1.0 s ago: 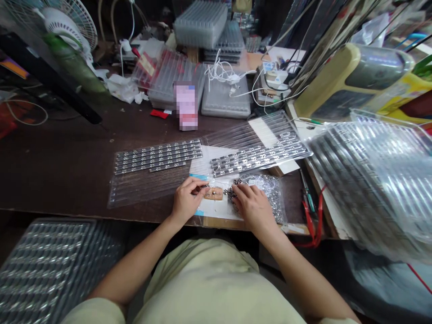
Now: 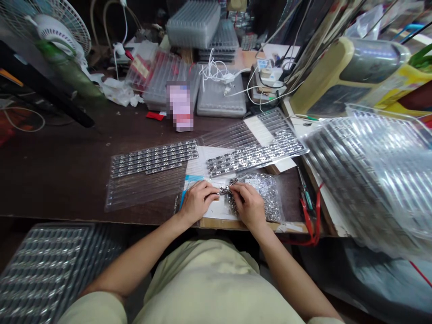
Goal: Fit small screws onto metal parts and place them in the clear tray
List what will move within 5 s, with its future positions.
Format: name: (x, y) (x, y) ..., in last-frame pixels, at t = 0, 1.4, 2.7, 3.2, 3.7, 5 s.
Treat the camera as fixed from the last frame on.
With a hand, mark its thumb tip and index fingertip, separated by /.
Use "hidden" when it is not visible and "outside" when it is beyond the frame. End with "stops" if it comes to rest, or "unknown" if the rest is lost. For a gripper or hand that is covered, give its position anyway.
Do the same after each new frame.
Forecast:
green-handled screwdriver: (306, 192) (306, 192) (306, 192) (304, 188) (234, 211) (231, 218)
small metal part: (218, 191) (197, 179) (201, 186) (203, 183) (211, 190) (204, 194)
left hand: (218, 195)/(221, 192) (197, 179)/(201, 175) (203, 187)/(204, 185) (206, 187)/(204, 183) (211, 191)/(212, 186) (204, 196)/(205, 192)
right hand: (235, 191)/(229, 188) (221, 191)/(221, 192) (221, 192)/(219, 189) (309, 192)/(307, 183) (242, 221)/(232, 209) (230, 223)/(230, 218)

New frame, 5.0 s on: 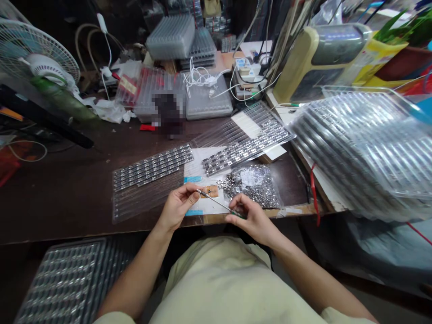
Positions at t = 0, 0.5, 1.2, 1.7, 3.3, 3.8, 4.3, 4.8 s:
green-handled screwdriver: (228, 209) (227, 207) (225, 203) (226, 204) (289, 175) stops
small metal part: (200, 191) (201, 190) (198, 188) (194, 185) (196, 187) (195, 192) (191, 193) (185, 196)
left hand: (200, 193)/(201, 190) (201, 192)/(201, 190) (199, 190)/(200, 187) (195, 189)/(197, 186) (195, 187)/(197, 184) (195, 195)/(196, 191) (192, 196)/(192, 192) (188, 198)/(188, 195)
right hand: (227, 214)/(228, 210) (227, 209)/(226, 206) (228, 206)/(228, 208) (226, 207)/(227, 203) (295, 192)/(301, 173) unknown

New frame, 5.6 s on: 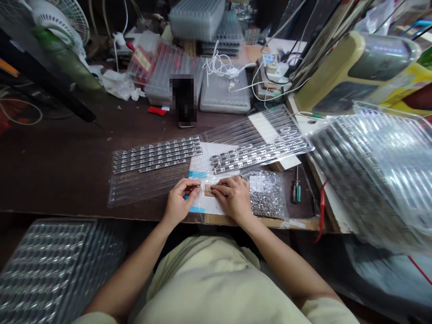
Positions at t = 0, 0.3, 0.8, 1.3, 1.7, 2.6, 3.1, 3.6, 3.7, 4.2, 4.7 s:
small metal part: (199, 186) (208, 184) (221, 185) (223, 189) (213, 175) hidden hidden hidden hidden hidden hidden
small metal part: hidden hidden hidden hidden hidden (210, 159) (213, 189) (214, 190) (214, 189) (208, 184) (223, 188)
left hand: (198, 189)/(200, 186) (210, 186)/(211, 183) (222, 187)/(223, 184) (223, 191)/(225, 189) (214, 175)/(216, 174) (210, 158)/(211, 156) (212, 190)/(215, 187) (214, 190)/(217, 188) (212, 188)/(215, 186) (208, 185)/(211, 183) (222, 190)/(224, 187)
right hand: (213, 189)/(211, 187) (222, 190)/(221, 188) (236, 186)/(231, 183) (233, 187)/(228, 185) (224, 188)/(224, 188) (231, 194)/(229, 191) (234, 187)/(230, 186) (226, 188)/(225, 188) (219, 189)/(219, 189) (228, 192)/(224, 185) (231, 188)/(228, 186)

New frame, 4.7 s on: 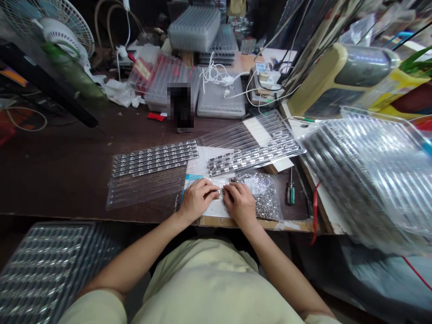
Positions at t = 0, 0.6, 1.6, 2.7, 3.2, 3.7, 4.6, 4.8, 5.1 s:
small metal part: (218, 190) (218, 191) (198, 150) hidden hidden hidden hidden hidden hidden
small metal part: hidden hidden hidden (210, 191) (207, 188) (202, 185) (218, 191) (219, 190) (209, 176)
left hand: (217, 191)/(219, 189) (216, 189)/(219, 188) (199, 153)/(198, 152) (210, 193)/(212, 189) (206, 189)/(208, 186) (202, 185)/(204, 182) (218, 192)/(220, 189) (218, 193)/(221, 191) (209, 177)/(211, 174)
right hand: (226, 190)/(223, 188) (229, 190)/(224, 188) (211, 192)/(209, 191) (234, 191)/(228, 188) (230, 189)/(226, 186) (211, 191)/(210, 186) (228, 189)/(226, 190) (229, 190)/(224, 185) (220, 189)/(219, 189)

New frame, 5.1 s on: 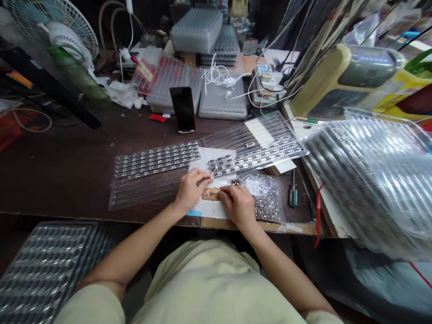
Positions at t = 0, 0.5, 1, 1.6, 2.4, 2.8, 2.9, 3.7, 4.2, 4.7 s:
small metal part: (211, 177) (193, 162) hidden hidden hidden hidden hidden hidden hidden hidden
small metal part: hidden hidden (212, 159) (198, 188) (198, 193) (211, 193) (212, 192) (204, 187) stops
left hand: (211, 178)/(213, 176) (193, 162)/(193, 162) (212, 159)/(211, 160) (196, 192)/(198, 189) (200, 195)/(202, 191) (210, 193)/(212, 190) (211, 194)/(213, 191) (204, 187)/(205, 184) stops
right hand: (221, 191)/(220, 190) (212, 193)/(210, 192) (223, 191)/(221, 187) (219, 186)/(217, 186) (225, 196)/(223, 192) (224, 192)/(223, 188) (222, 194)/(220, 187) (223, 191)/(222, 191) (214, 194)/(212, 188) (231, 193)/(230, 192)

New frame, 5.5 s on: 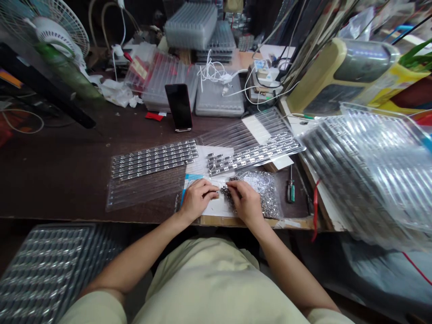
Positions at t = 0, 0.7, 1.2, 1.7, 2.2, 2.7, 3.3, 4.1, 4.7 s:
small metal part: (219, 190) (195, 158) hidden hidden hidden hidden hidden hidden hidden
small metal part: hidden hidden (206, 155) (206, 189) (209, 191) (201, 185) (211, 187) (214, 186) (197, 158)
left hand: (216, 189)/(218, 187) (194, 158)/(196, 158) (205, 155)/(206, 153) (206, 190)/(208, 187) (210, 192)/(212, 189) (201, 185)/(203, 182) (211, 188)/(212, 185) (211, 185)/(213, 183) (199, 160)/(201, 158)
right hand: (229, 187)/(225, 186) (208, 192)/(207, 190) (222, 193)/(221, 185) (222, 187)/(221, 187) (228, 188)/(223, 183) (208, 191)/(207, 188) (223, 189)/(220, 189) (225, 187)/(219, 185) (210, 190)/(212, 191)

